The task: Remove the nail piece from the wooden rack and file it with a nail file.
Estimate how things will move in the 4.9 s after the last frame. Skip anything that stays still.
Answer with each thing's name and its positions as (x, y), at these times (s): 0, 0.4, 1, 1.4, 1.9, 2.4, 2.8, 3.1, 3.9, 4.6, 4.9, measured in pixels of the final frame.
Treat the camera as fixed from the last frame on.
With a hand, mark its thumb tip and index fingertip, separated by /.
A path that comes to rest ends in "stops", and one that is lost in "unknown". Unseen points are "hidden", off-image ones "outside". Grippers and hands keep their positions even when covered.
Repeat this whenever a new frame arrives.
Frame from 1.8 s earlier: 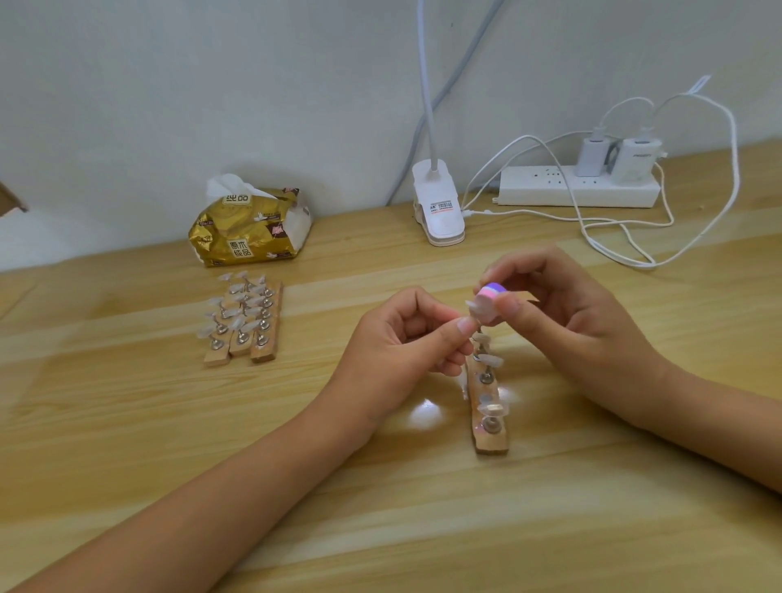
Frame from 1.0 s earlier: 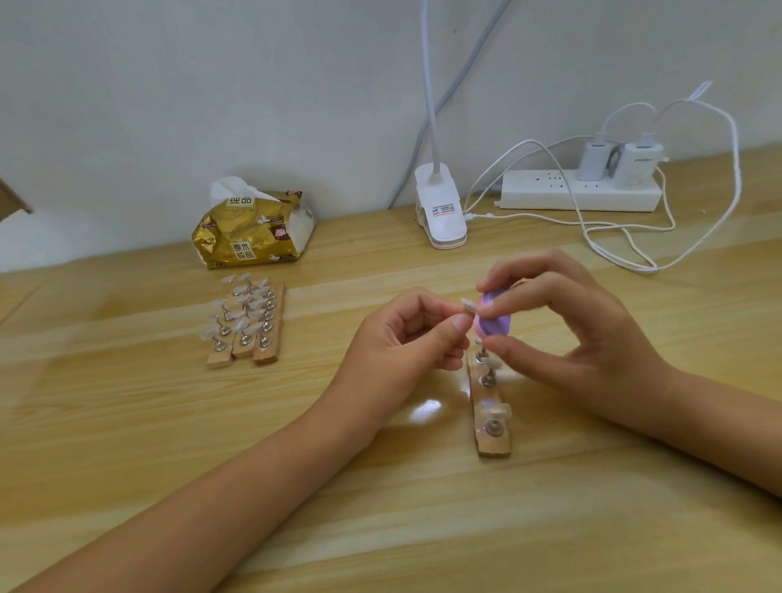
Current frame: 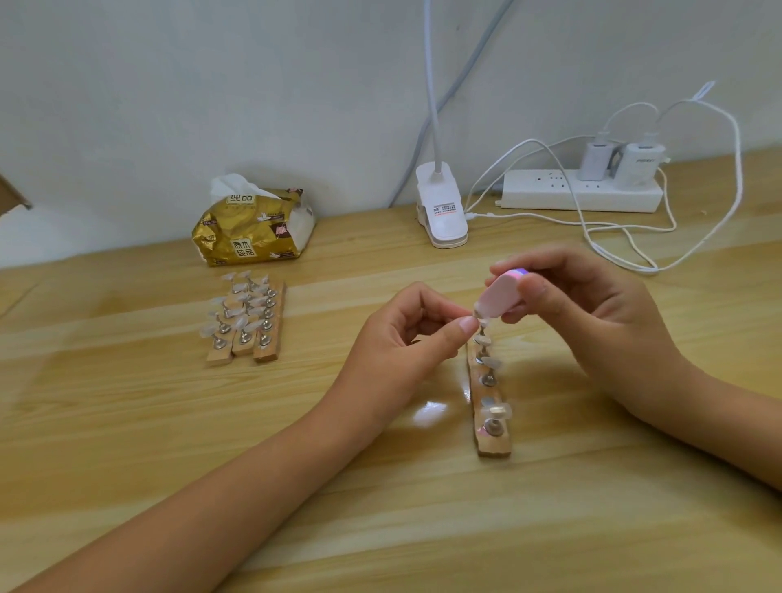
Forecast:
pink and purple nail buffer block: (501, 293) (491, 306) (503, 307) (499, 306) (493, 303) (481, 304) (481, 297) (498, 282) (490, 305) (482, 312) (491, 295)
right hand: (514, 286)/(496, 272) (497, 298)/(485, 285) (506, 295)/(492, 288) (501, 293)/(492, 290) (494, 311)/(482, 289) (483, 319)/(469, 280) (481, 317)/(474, 287) (497, 297)/(494, 257) (488, 310)/(483, 273) (497, 317)/(488, 278) (501, 308)/(493, 270)

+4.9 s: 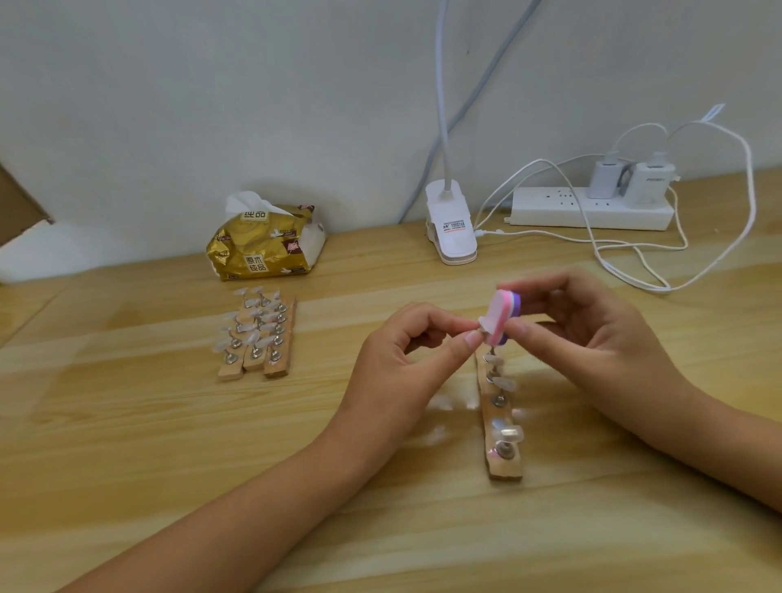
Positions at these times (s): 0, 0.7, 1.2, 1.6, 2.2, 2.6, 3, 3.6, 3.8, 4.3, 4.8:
pink and purple nail buffer block: (502, 315) (504, 320) (505, 313) (503, 317) (506, 312) (504, 310) (514, 300) (499, 334) (498, 336) (505, 322) (503, 330)
right hand: (512, 329)/(504, 290) (512, 334)/(505, 296) (512, 325)/(510, 290) (508, 335)/(504, 297) (514, 328)/(512, 291) (512, 329)/(510, 293) (514, 313)/(506, 276) (499, 345)/(481, 305) (488, 349)/(479, 310) (502, 333)/(489, 305) (503, 338)/(485, 318)

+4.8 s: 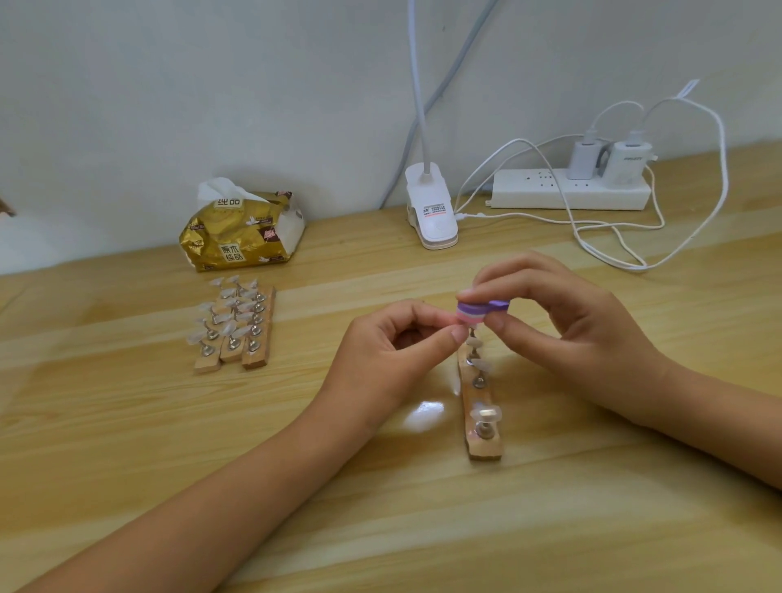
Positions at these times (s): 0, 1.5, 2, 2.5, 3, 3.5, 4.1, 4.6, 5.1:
pink and purple nail buffer block: (480, 311) (476, 305) (477, 312) (476, 309) (500, 267) (504, 264) (512, 255) (510, 258) (506, 265)
clear nail tip on metal stand: hidden (463, 316) (464, 318) (465, 320) (432, 298) (486, 388) stops
clear nail tip on metal stand: (485, 422) (485, 422) (485, 422) (485, 422) (485, 422) (485, 422) (487, 421) (520, 391) (457, 309)
left hand: (462, 333)/(466, 328) (462, 324)/(467, 321) (466, 332)/(465, 327) (464, 330)/(468, 320) (442, 313)/(442, 302) (481, 391)/(476, 385) (478, 411)/(491, 397) (505, 385)/(526, 373) (461, 326)/(471, 318)
right hand: (480, 319)/(462, 299) (485, 310)/(460, 292) (485, 315)/(460, 292) (490, 305)/(459, 297) (505, 274)/(493, 248) (511, 266)/(497, 240) (526, 253)/(513, 211) (527, 258)/(501, 229) (519, 261)/(488, 240)

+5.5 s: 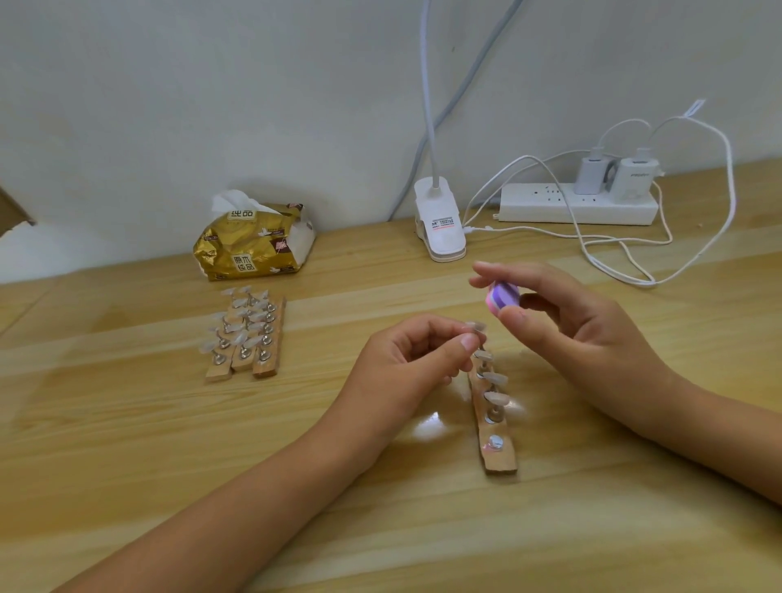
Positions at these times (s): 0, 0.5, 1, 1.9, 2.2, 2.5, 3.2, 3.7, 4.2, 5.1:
pink and purple nail buffer block: (502, 298) (485, 340) (508, 293) (492, 337) (491, 324) (494, 358) (491, 348) (493, 317) (494, 322) (501, 297)
clear nail tip on metal stand: (474, 330) (478, 332) (481, 333) (478, 346) (478, 337) (479, 337) (479, 335) stops
left hand: (479, 341)/(484, 339) (475, 345)/(488, 351) (476, 342)/(486, 343) (483, 347)/(486, 350) (476, 346)/(484, 347) (479, 347)/(488, 346) (484, 349)/(492, 353) (474, 342)/(485, 344) (472, 341)/(482, 342) (481, 342)/(482, 337)
right hand: (500, 315)/(475, 270) (482, 343)/(469, 295) (515, 298)/(491, 280) (489, 344)/(486, 318) (491, 338)/(491, 320) (489, 354)/(484, 329) (487, 352)/(476, 327) (494, 320)/(486, 307) (490, 332)/(488, 313) (499, 302)/(498, 286)

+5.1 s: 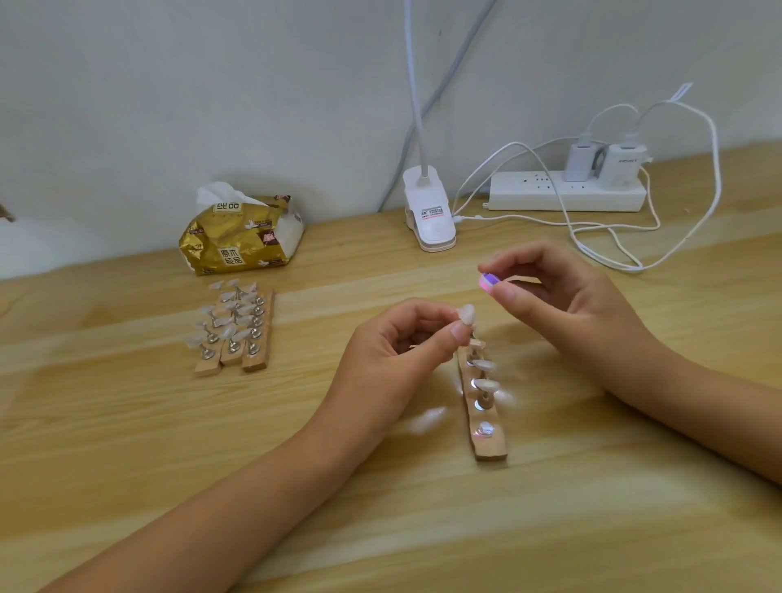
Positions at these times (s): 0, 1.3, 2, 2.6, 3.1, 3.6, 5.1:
pink and purple nail buffer block: (490, 284) (487, 305) (488, 306) (482, 329) (487, 312) (483, 329) (472, 323)
left hand: (470, 329)/(471, 324) (469, 332)/(468, 324) (464, 331)/(465, 324) (464, 326)/(465, 320) (464, 327)/(462, 320) (465, 333)/(459, 330) (454, 321)/(450, 320)
right hand: (487, 289)/(487, 273) (491, 291)/(489, 289) (500, 288)/(496, 286) (486, 307)/(487, 303) (492, 299)/(494, 294) (486, 312)/(491, 298) (484, 318)/(476, 283)

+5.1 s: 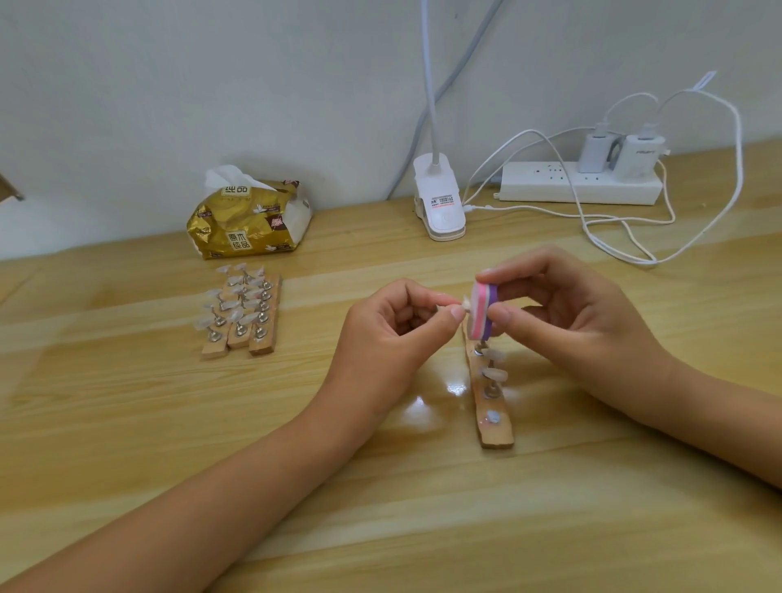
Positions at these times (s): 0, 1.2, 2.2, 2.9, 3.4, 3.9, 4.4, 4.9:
pink and purple nail buffer block: (483, 311) (494, 278) (481, 305) (490, 284) (491, 285) (507, 270) (498, 282) (495, 271)
clear nail tip on metal stand: (466, 306) (474, 299) (466, 298) (466, 298) (467, 294) (464, 290) (455, 287) (457, 291)
left hand: (464, 309)/(461, 308) (468, 305)/(473, 298) (464, 306)/(458, 304) (462, 307)/(456, 306) (462, 301)/(462, 297) (457, 300)/(461, 294) (446, 299)/(457, 288) (460, 301)/(467, 290)
right hand: (495, 306)/(489, 270) (507, 290)/(505, 254) (494, 308)/(494, 272) (503, 289)/(505, 256) (501, 297)/(504, 258) (512, 280)/(525, 230) (506, 292)/(492, 253) (499, 287)/(481, 253)

